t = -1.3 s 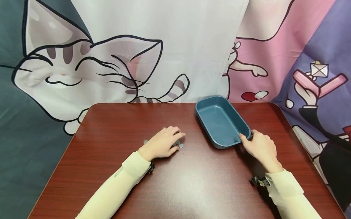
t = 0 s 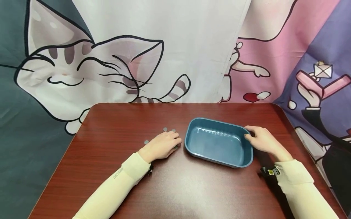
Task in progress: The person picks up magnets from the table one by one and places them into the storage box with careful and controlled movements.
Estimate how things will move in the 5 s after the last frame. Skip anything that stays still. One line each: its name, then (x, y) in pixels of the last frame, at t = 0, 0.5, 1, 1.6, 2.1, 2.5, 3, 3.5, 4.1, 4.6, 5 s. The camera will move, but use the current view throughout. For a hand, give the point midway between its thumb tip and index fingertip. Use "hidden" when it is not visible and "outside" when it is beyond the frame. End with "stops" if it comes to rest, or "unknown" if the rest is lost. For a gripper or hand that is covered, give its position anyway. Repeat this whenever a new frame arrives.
blue plastic storage box: (219, 143) (211, 150) (211, 150) (209, 151) (207, 153) stops
left hand: (176, 148) (172, 147) (171, 147) (169, 146) (175, 137) (198, 141) (217, 146) (220, 152) (223, 151) (221, 151) (218, 153)
right hand: (244, 134) (232, 137) (233, 145) (232, 149) (231, 150) (230, 151) (233, 154) stops

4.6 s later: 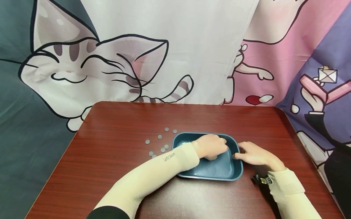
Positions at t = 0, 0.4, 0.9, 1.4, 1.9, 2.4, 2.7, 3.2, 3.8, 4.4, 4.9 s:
left hand: (222, 153) (220, 155) (215, 152) (187, 140) (161, 145) (151, 156) (151, 156) (149, 155) (153, 151) (179, 147) (206, 149)

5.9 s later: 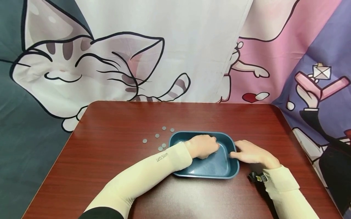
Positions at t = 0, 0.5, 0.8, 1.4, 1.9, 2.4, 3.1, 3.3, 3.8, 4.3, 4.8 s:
left hand: (214, 151) (215, 150) (212, 151) (210, 151) (193, 143) (166, 138) (148, 143) (145, 143) (144, 143) (147, 142) (163, 140)

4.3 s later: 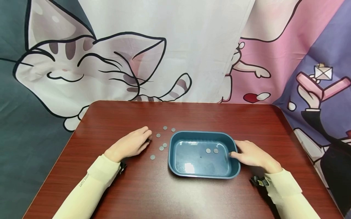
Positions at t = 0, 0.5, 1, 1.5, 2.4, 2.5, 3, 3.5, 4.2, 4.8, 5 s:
left hand: (148, 141) (164, 140) (188, 144) (202, 147) (203, 152) (204, 152) (205, 150) (208, 152) (201, 149) (166, 149) (160, 154)

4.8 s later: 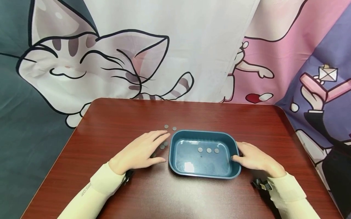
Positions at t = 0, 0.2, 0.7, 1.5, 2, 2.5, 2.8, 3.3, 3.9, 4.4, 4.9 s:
left hand: (167, 148) (162, 152) (155, 158) (155, 155) (158, 151) (176, 144) (185, 142) (199, 146) (202, 148) stops

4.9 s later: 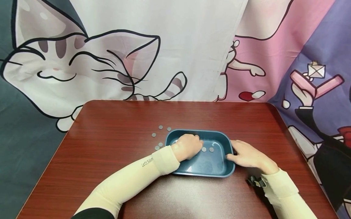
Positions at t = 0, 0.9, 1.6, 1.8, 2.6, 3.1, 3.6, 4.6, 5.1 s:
left hand: (196, 148) (198, 148) (182, 139) (174, 137) (158, 137) (154, 136) (154, 134) (169, 135) (192, 143)

